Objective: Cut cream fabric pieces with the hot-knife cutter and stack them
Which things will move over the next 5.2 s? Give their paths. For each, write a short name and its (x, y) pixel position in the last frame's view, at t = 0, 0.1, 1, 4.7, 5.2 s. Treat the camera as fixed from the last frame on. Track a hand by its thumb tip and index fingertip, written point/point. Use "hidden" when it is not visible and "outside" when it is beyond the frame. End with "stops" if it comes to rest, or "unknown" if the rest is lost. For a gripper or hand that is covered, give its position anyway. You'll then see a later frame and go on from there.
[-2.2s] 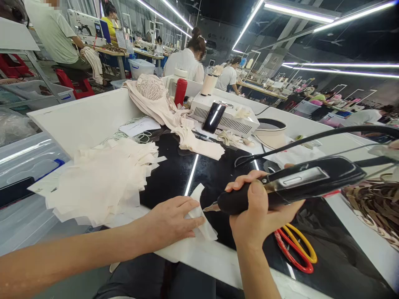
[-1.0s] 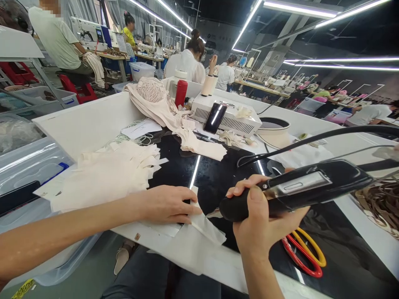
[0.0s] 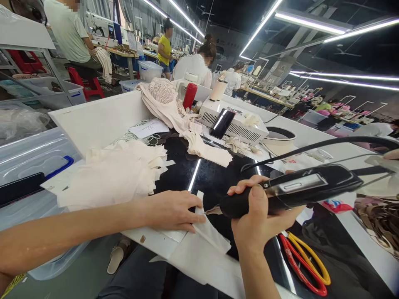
black hot-knife cutter: (292, 189) (289, 187) (313, 184) (341, 197) (341, 197)
cream fabric piece: (202, 239) (202, 239) (201, 238) (221, 285) (214, 280)
left hand: (194, 231)/(203, 222) (194, 231)/(203, 222) (202, 209)/(200, 214) (248, 286)/(220, 258) (245, 285)/(216, 256)
right hand: (251, 180)/(287, 178) (249, 178)/(284, 177) (276, 183)/(287, 177) unknown

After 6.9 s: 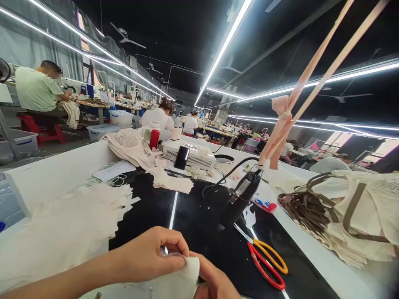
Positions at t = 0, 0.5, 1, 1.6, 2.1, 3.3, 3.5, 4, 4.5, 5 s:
cream fabric piece: (176, 281) (154, 254) (167, 187) (173, 182) (176, 184) stops
cream fabric piece: hidden hidden hidden hidden hidden (65, 221) (82, 250) (95, 284) (113, 283) (171, 258)
left hand: (183, 264)/(185, 266) (147, 232)/(149, 234) (159, 174)/(158, 176) (156, 182)/(162, 182) (121, 178)/(117, 181) (64, 194)/(66, 198) (85, 229)/(88, 229) (124, 245)/(109, 251) (138, 235)/(114, 253) (178, 239)/(178, 241)
right hand: outside/(175, 260) (165, 272)/(168, 277) (180, 187)/(181, 193) (178, 189)/(180, 187) (176, 208)/(168, 206) (142, 244)/(142, 238) (109, 239)/(117, 222) (106, 276)/(114, 272) outside (191, 255)/(194, 258)

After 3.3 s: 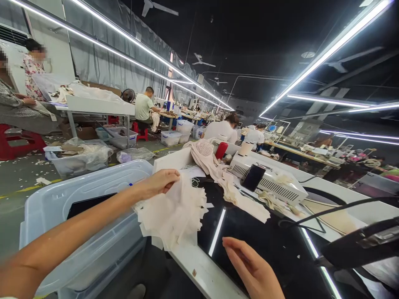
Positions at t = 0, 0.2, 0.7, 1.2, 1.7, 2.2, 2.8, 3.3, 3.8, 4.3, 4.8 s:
black hot-knife cutter: (368, 245) (368, 245) (368, 245) (368, 245) (368, 245) (368, 245) outside (392, 263) (376, 254) (378, 254) (374, 251)
cream fabric piece: (180, 199) (195, 227) (202, 257) (216, 267) (250, 282) (238, 249) (224, 244) stops
left hand: (182, 181)/(178, 183) (199, 212)/(195, 212) (227, 241)/(210, 238) (238, 240)/(214, 242) (258, 266)/(256, 268) (261, 274)/(274, 289) (270, 296)/(274, 285) outside/(271, 283) (274, 295)/(271, 283) (274, 298)/(272, 281) outside/(265, 285)
right hand: (227, 248)/(222, 242) (218, 230)/(208, 217) (215, 258)/(208, 257) (223, 282)/outside (280, 296)/outside outside (332, 237)/(363, 245) (327, 233)/(344, 235) (322, 230)/(333, 229) (328, 232)/(335, 230) (329, 232)/(333, 229)

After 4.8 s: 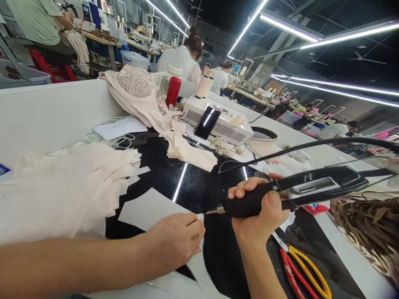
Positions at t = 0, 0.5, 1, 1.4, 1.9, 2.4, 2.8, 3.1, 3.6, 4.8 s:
black hot-knife cutter: (298, 189) (298, 191) (300, 192) (303, 193) (297, 194) (294, 192) (291, 193) (291, 193) (371, 263) (372, 273)
cream fabric piece: (160, 211) (159, 211) (158, 212) (157, 212) (157, 211) (157, 212) (157, 211) (157, 211) (161, 200) (162, 201)
left hand: (200, 247)/(197, 235) (202, 247)/(200, 233) (201, 243)/(201, 230) (200, 245)/(201, 230) (199, 244)/(202, 229) (202, 241)/(202, 230) (200, 242)/(201, 229) (199, 243)/(201, 229) (197, 227)/(203, 225) (198, 259)/(198, 247)
right hand: (267, 188)/(271, 178) (269, 191)/(270, 179) (263, 191)/(268, 180) (266, 190)/(271, 180) (258, 189)/(267, 181) (254, 188)/(265, 180) (251, 189)/(261, 179) (252, 188)/(266, 179) (304, 239)/(318, 222) (295, 246)/(308, 229)

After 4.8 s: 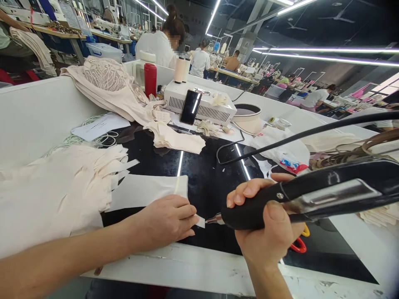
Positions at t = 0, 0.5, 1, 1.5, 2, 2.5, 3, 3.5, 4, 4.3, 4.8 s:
black hot-knife cutter: (315, 198) (316, 205) (320, 217) (316, 216) (321, 214) (294, 188) (305, 195) (310, 201) (298, 197) (312, 212) (319, 193)
cream fabric piece: (156, 189) (155, 189) (157, 189) (156, 189) (156, 189) (156, 189) (156, 189) (155, 188) (155, 188) (154, 188) (181, 200)
left hand: (196, 230)/(195, 221) (191, 217)/(195, 220) (189, 211)/(191, 217) (187, 208)/(189, 216) (183, 208)/(194, 216) (187, 209)/(194, 216) (186, 210)/(193, 216) (186, 210)/(194, 216) (186, 211)/(195, 217) (185, 210)/(192, 216) (183, 198)/(190, 199)
right hand: (261, 195)/(274, 180) (262, 202)/(275, 185) (273, 208)/(286, 191) (272, 209)/(287, 191) (275, 207)/(289, 189) (249, 185)/(264, 172) (259, 189)/(274, 176) (266, 196)/(279, 180) (254, 196)/(269, 180) (271, 206)/(281, 189) (266, 190)/(279, 179)

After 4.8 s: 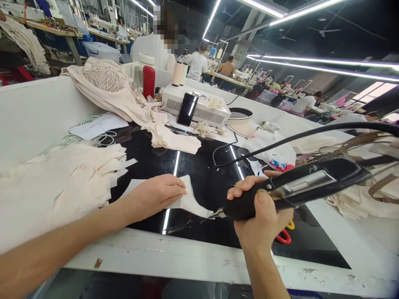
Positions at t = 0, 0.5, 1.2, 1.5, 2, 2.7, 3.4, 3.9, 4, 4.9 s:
black hot-knife cutter: (296, 185) (277, 178) (280, 179) (276, 177) (267, 173) (269, 172) (267, 171) stops
cream fabric piece: (178, 198) (171, 215) (160, 215) (158, 216) (159, 220) stops
left hand: (180, 195)/(187, 196) (176, 205)/(176, 211) (191, 210)/(202, 204) (194, 211)/(199, 202) (192, 213)/(197, 200) (190, 212)/(193, 202) (192, 212)/(191, 203) (189, 210)/(197, 203) stops
right hand: (253, 184)/(265, 175) (249, 174)/(259, 165) (249, 177)/(261, 168) (246, 174)/(257, 165) (241, 171)/(250, 163) (241, 169)/(249, 162) stops

